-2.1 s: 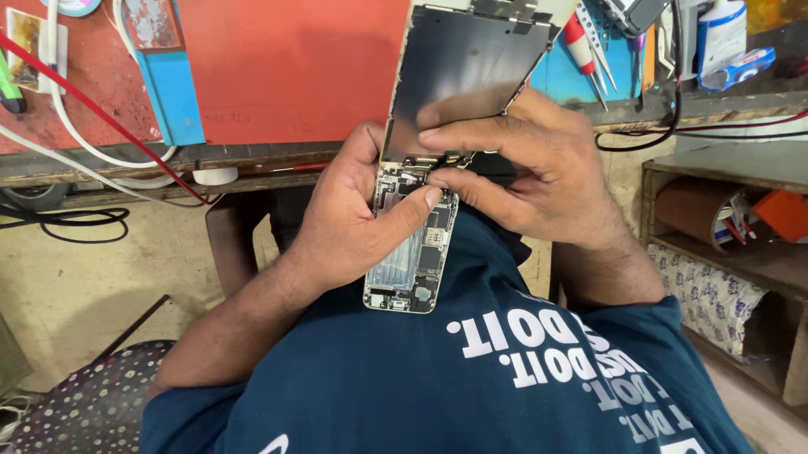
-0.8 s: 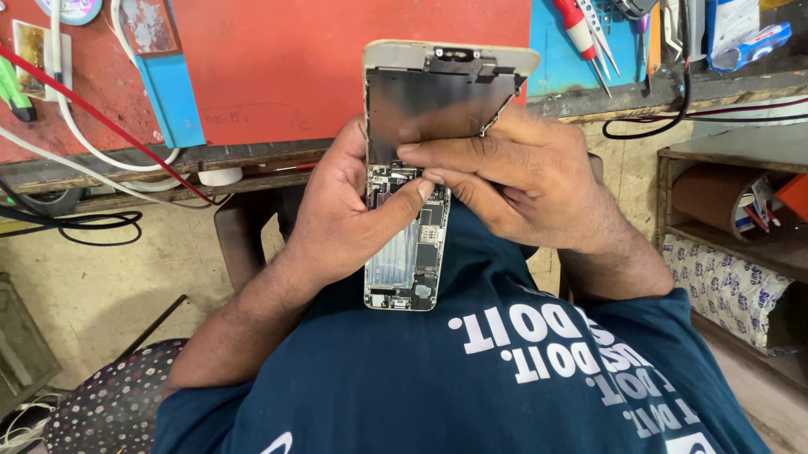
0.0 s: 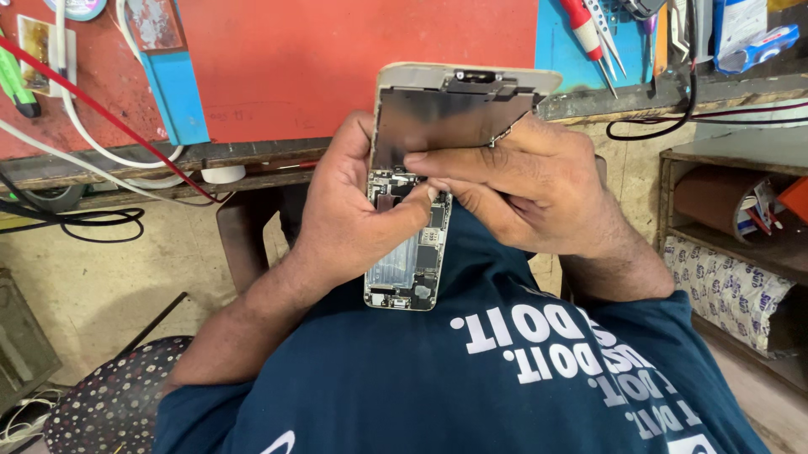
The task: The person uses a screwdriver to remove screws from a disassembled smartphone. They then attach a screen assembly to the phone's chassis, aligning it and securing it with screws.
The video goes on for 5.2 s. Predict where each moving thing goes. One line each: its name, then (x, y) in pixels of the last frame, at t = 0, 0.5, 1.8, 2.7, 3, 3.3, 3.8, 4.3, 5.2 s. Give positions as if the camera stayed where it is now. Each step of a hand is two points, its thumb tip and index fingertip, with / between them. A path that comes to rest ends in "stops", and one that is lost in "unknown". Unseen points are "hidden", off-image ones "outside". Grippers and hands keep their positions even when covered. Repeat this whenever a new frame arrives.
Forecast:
white phone screen assembly: (452, 113) (457, 84) (454, 68) (445, 56) (447, 61) (438, 67) (423, 88) (428, 82) (399, 75)
left hand: (429, 191)/(419, 145) (425, 184)/(429, 144) (436, 190)/(435, 146) (427, 198)/(427, 147) (423, 193)/(426, 148) (427, 190)/(430, 138) (428, 186)/(429, 145) (428, 189)/(426, 145) (430, 186)/(417, 171)
right hand: (438, 185)/(418, 162) (451, 162)/(425, 145) (473, 188)/(441, 128) (430, 174)/(427, 113) (430, 172)/(430, 117) (428, 174)/(423, 125) (430, 182)/(419, 142) (435, 176)/(421, 141) (438, 168)/(413, 135)

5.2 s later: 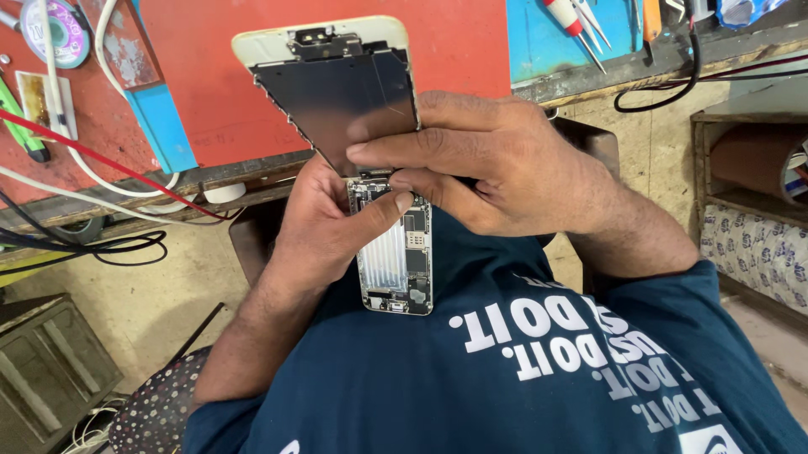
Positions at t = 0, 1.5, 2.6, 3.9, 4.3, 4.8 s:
open smartphone chassis: (393, 246) (386, 254) (369, 258) (389, 249) (392, 250) (384, 253)
white phone screen assembly: (343, 101) (403, 93) (386, 87) (384, 126) (391, 125) (368, 153)
left hand: (405, 198)/(392, 185) (386, 198)/(405, 155) (364, 187)/(389, 161) (405, 202)/(400, 160) (410, 204)/(400, 161) (414, 204)/(398, 162)
right hand: (400, 186)/(363, 160) (434, 155)/(463, 55) (406, 157)/(407, 44) (418, 169)/(423, 64) (422, 169)/(431, 72) (411, 185)/(406, 93)

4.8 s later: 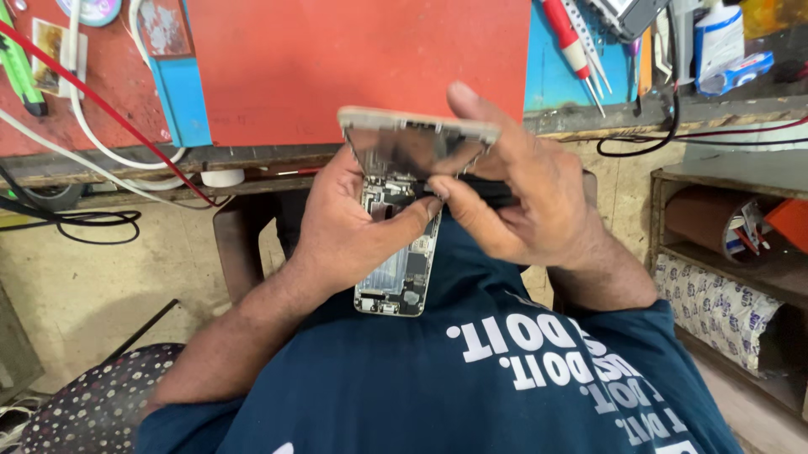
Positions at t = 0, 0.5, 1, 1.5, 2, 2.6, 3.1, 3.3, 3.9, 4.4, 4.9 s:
open smartphone chassis: (398, 247) (382, 177) (363, 83) (381, 62) (389, 57) (397, 43) (400, 44) (392, 46) (376, 41) stops
white phone screen assembly: (412, 144) (459, 35) outside outside (290, 14) (299, 17) (269, 26) (280, 30) (278, 27) (289, 25) (290, 22)
small metal bracket: hidden outside outside outside outside outside outside outside (449, 64) (461, 50) hidden
left hand: (432, 204)/(424, 162) (394, 129)/(391, 69) (339, 7)/outside (319, 3)/outside (314, 52)/outside (322, 58)/outside (338, 74)/outside (338, 80)/outside stops
right hand: (440, 182)/(466, 93) (425, 76)/(431, 50) outside (383, 174)/(414, 70) (418, 164)/(449, 19) (450, 129)/outside outside outside (461, 48)/outside (461, 31)/(470, 4) (432, 68)/(442, 20)

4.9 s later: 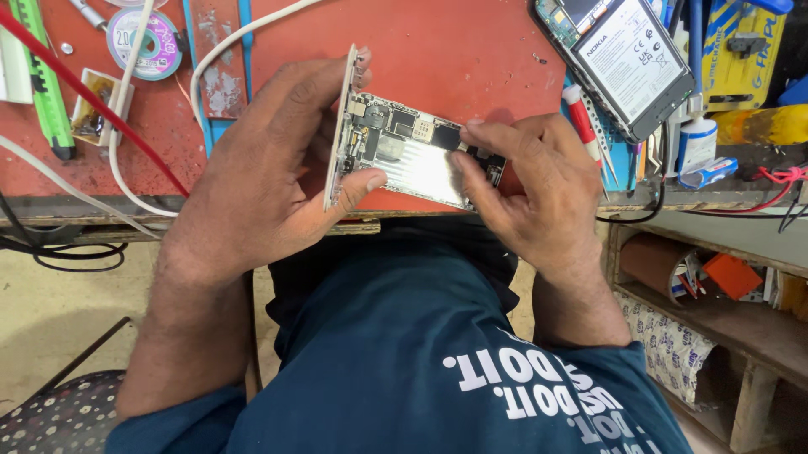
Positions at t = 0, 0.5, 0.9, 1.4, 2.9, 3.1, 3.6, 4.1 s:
open smartphone chassis: (419, 154) (420, 155) (424, 157) (428, 154) (435, 153) stops
white phone screen assembly: (342, 129) (343, 134) (347, 138) (345, 141) (333, 158) (335, 158) (341, 154) (343, 156)
red and white screwdriver: (583, 129) (583, 129) (583, 129) (583, 129) (627, 76) (624, 77) (645, 100) (583, 172)
right hand: (454, 158)/(474, 126) (456, 161)/(473, 121) (459, 164)/(480, 110) (539, 143)/(567, 120) (579, 80)/(730, 66) (574, 78)/(724, 61) (587, 100)/(754, 95) (535, 169)/(658, 164)

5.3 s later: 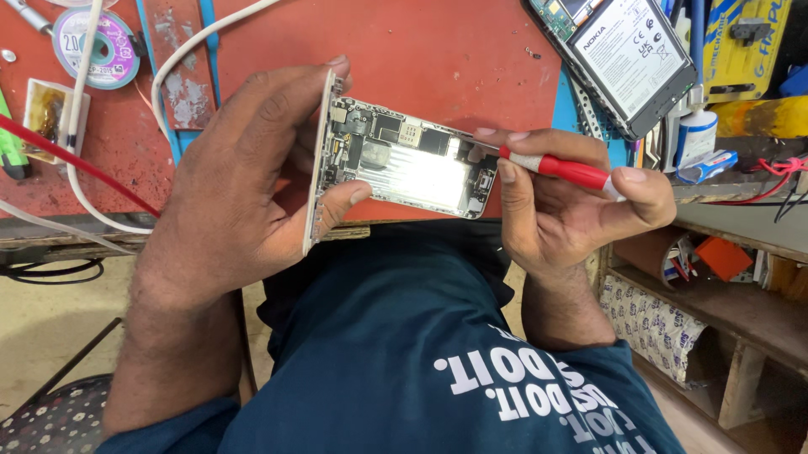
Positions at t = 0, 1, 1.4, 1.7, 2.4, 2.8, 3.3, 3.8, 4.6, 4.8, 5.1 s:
open smartphone chassis: (412, 159) (409, 160) (404, 164) (399, 170) stops
white phone screen assembly: (321, 160) (326, 157) (332, 151) (339, 151) (335, 147) (331, 153) (325, 154) (323, 155) stops
red and white screwdriver: (555, 168) (542, 171) (514, 147) (516, 136) (510, 123) (491, 148) (494, 148) (501, 145) (491, 143) (487, 152) (492, 144)
left hand: (370, 196)/(336, 76) (369, 192)/(335, 74) (360, 193)/(334, 72) (352, 192)/(328, 77) stops
right hand: (509, 158)/(604, 167) (499, 159)/(580, 165) (478, 151)/(537, 115) (479, 140)/(552, 86) (497, 131)/(551, 70) (488, 150)/(521, 113) (479, 152)/(523, 115) (489, 154)/(535, 106) (461, 154)/(513, 108) (456, 158)/(514, 113) (462, 150)/(527, 100)

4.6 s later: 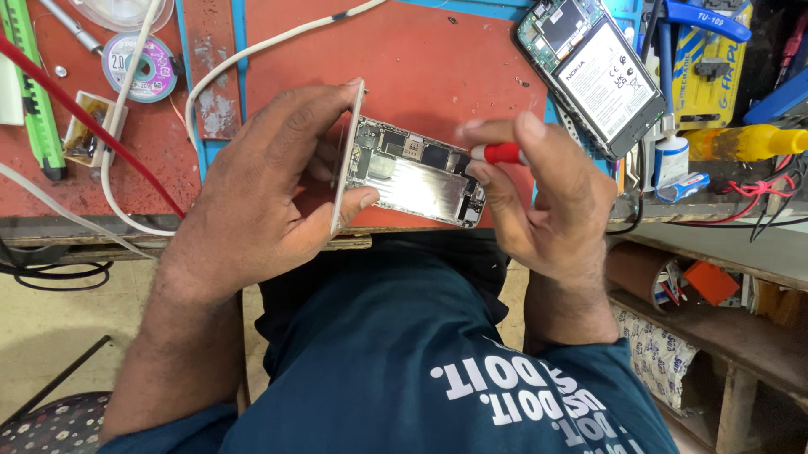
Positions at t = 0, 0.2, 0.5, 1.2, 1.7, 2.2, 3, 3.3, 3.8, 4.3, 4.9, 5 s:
red and white screwdriver: (497, 153) (493, 160) (498, 154) (541, 162) (535, 181) (533, 182) (606, 152) (604, 114) (584, 112) (557, 185) (537, 199) (536, 200)
right hand: (469, 164)/(518, 120) (464, 168)/(519, 125) (470, 161)/(529, 113) (492, 158)/(610, 125) (494, 180)/(593, 161) (494, 177)/(584, 163) (558, 147)/(696, 143) (561, 112)/(679, 104) (545, 110)/(657, 98) (519, 174)/(617, 173) (501, 185)/(572, 204) (501, 185)/(570, 202)

